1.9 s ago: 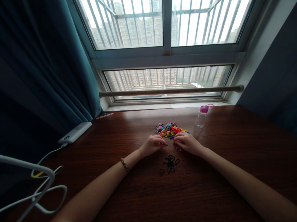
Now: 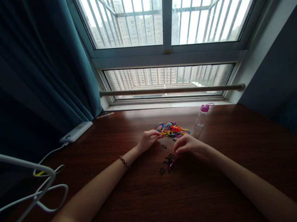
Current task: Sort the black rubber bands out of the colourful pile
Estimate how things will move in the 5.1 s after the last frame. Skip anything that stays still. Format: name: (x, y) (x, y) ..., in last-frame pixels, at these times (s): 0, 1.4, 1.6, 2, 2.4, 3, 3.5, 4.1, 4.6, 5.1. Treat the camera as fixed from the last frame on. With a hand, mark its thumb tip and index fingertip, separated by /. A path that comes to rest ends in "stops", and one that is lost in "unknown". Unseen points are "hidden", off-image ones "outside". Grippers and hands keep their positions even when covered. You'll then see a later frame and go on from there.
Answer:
black rubber band: (175, 139) (175, 139) (172, 157) (171, 159) hidden hidden hidden hidden hidden hidden
black rubber band: hidden hidden hidden hidden hidden (159, 130) (173, 161) hidden hidden hidden
black rubber band: hidden hidden hidden hidden hidden hidden (168, 128) (165, 155) hidden hidden
left hand: (161, 136)/(162, 137) (158, 129)/(158, 129) (160, 131)/(160, 130) (158, 129)/(159, 129) (156, 129)/(158, 129) (160, 130)/(161, 129) (173, 162)/(174, 161) (160, 131)/(162, 125) (160, 132)/(163, 127) (156, 128)/(157, 128)
right hand: (177, 151)/(175, 150) (177, 139)/(177, 141) (172, 153)/(173, 152) (172, 153)/(172, 153) (173, 148)/(174, 149) (169, 133)/(165, 129) (170, 129)/(166, 128) (167, 155)/(167, 152) (165, 157)/(164, 154) (167, 146)/(167, 146)

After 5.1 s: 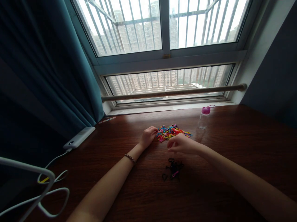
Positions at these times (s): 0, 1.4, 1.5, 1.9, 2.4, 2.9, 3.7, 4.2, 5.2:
black rubber band: hidden hidden (157, 130) (167, 137) (173, 159) hidden hidden hidden hidden
black rubber band: hidden hidden hidden hidden hidden hidden (159, 131) (158, 131) (172, 147)
left hand: (157, 132)/(159, 132) (158, 131)/(158, 130) (158, 131)/(158, 130) (167, 139)/(167, 139) (175, 157)/(175, 160) (162, 135)/(162, 134) (158, 131)/(159, 131) (158, 130)/(157, 132) (173, 146)/(174, 149)
right hand: (169, 151)/(169, 150) (179, 130)/(176, 128) (180, 129)/(176, 127) (179, 129)/(175, 127) (183, 122)/(178, 124) (176, 141)/(172, 147) (180, 128)/(177, 131) (182, 124)/(180, 126) (177, 126)/(173, 125)

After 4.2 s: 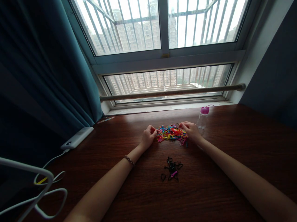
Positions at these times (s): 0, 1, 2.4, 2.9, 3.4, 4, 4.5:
black rubber band: (157, 131) (171, 147) hidden hidden hidden hidden hidden
black rubber band: hidden hidden hidden hidden (180, 128) (179, 127) (171, 146)
left hand: (157, 130)/(156, 132) (172, 146)/(172, 149) (158, 130)/(161, 128) (159, 130)/(160, 130) (157, 130)/(158, 129) (158, 130)/(158, 130) (164, 136)/(165, 139)
right hand: (181, 124)/(179, 126) (176, 126)/(172, 125) (180, 126)/(178, 126) (178, 129)/(175, 129) (181, 129)/(180, 128) (179, 128)/(179, 127) (173, 146)/(171, 146)

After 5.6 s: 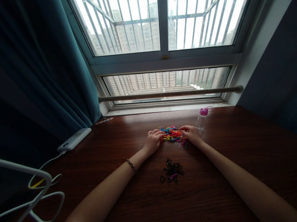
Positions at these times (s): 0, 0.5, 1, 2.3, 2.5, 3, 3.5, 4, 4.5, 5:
black rubber band: (179, 129) (178, 129) (170, 143) hidden hidden hidden hidden hidden hidden hidden
black rubber band: hidden hidden hidden hidden hidden (175, 132) (171, 155) hidden hidden hidden
black rubber band: hidden hidden hidden hidden hidden hidden (160, 132) (175, 161) hidden hidden
left hand: (161, 137)/(166, 136) (161, 138)/(165, 138) (158, 135)/(160, 136) (169, 143)/(170, 143) (169, 144)/(172, 142) (169, 144)/(169, 145) (160, 133)/(160, 132) (176, 159)/(177, 160) (170, 147)/(171, 142) (163, 138)/(160, 141)
right hand: (181, 130)/(179, 131) (181, 129)/(180, 129) (174, 143)/(172, 142) (173, 140)/(173, 140) (173, 138)/(173, 140) (176, 131)/(176, 132) (175, 153)/(171, 151) (179, 131)/(177, 130) (174, 138)/(170, 137) (181, 129)/(179, 130)

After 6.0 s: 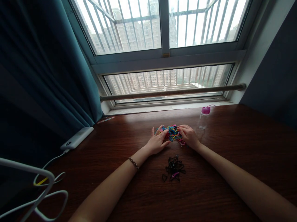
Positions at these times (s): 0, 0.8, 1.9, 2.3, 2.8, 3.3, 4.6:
black rubber band: hidden hidden hidden hidden hidden (163, 134) (175, 160)
left hand: (170, 142)/(170, 131) (167, 138)/(168, 136) (162, 135)/(163, 135) (160, 137)/(162, 134) (165, 138)/(166, 139) (163, 135)/(165, 135) (173, 162)/(174, 163)
right hand: (180, 130)/(176, 130) (180, 129)/(179, 136) (174, 136)/(170, 137) (173, 137)/(170, 137) (173, 138)/(170, 138) (172, 139)/(168, 133) (177, 131)/(171, 128)

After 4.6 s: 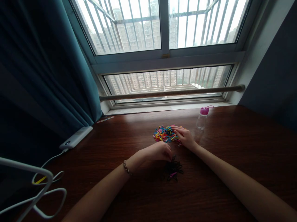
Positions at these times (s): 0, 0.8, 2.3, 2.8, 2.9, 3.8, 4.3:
black rubber band: hidden hidden (161, 129) (177, 163) hidden hidden hidden
black rubber band: hidden hidden hidden hidden hidden (177, 128) (165, 154)
left hand: (171, 162)/(172, 163) (167, 134)/(168, 132) (162, 130)/(162, 131) (177, 160)/(177, 159) (175, 152)/(176, 152) (168, 139)/(169, 134) (159, 132)/(161, 131)
right hand: (175, 131)/(170, 128) (172, 134)/(165, 130) (174, 132)/(173, 135) (179, 133)/(178, 132) (179, 135)/(177, 133) (179, 129)/(177, 126) (167, 151)/(164, 148)

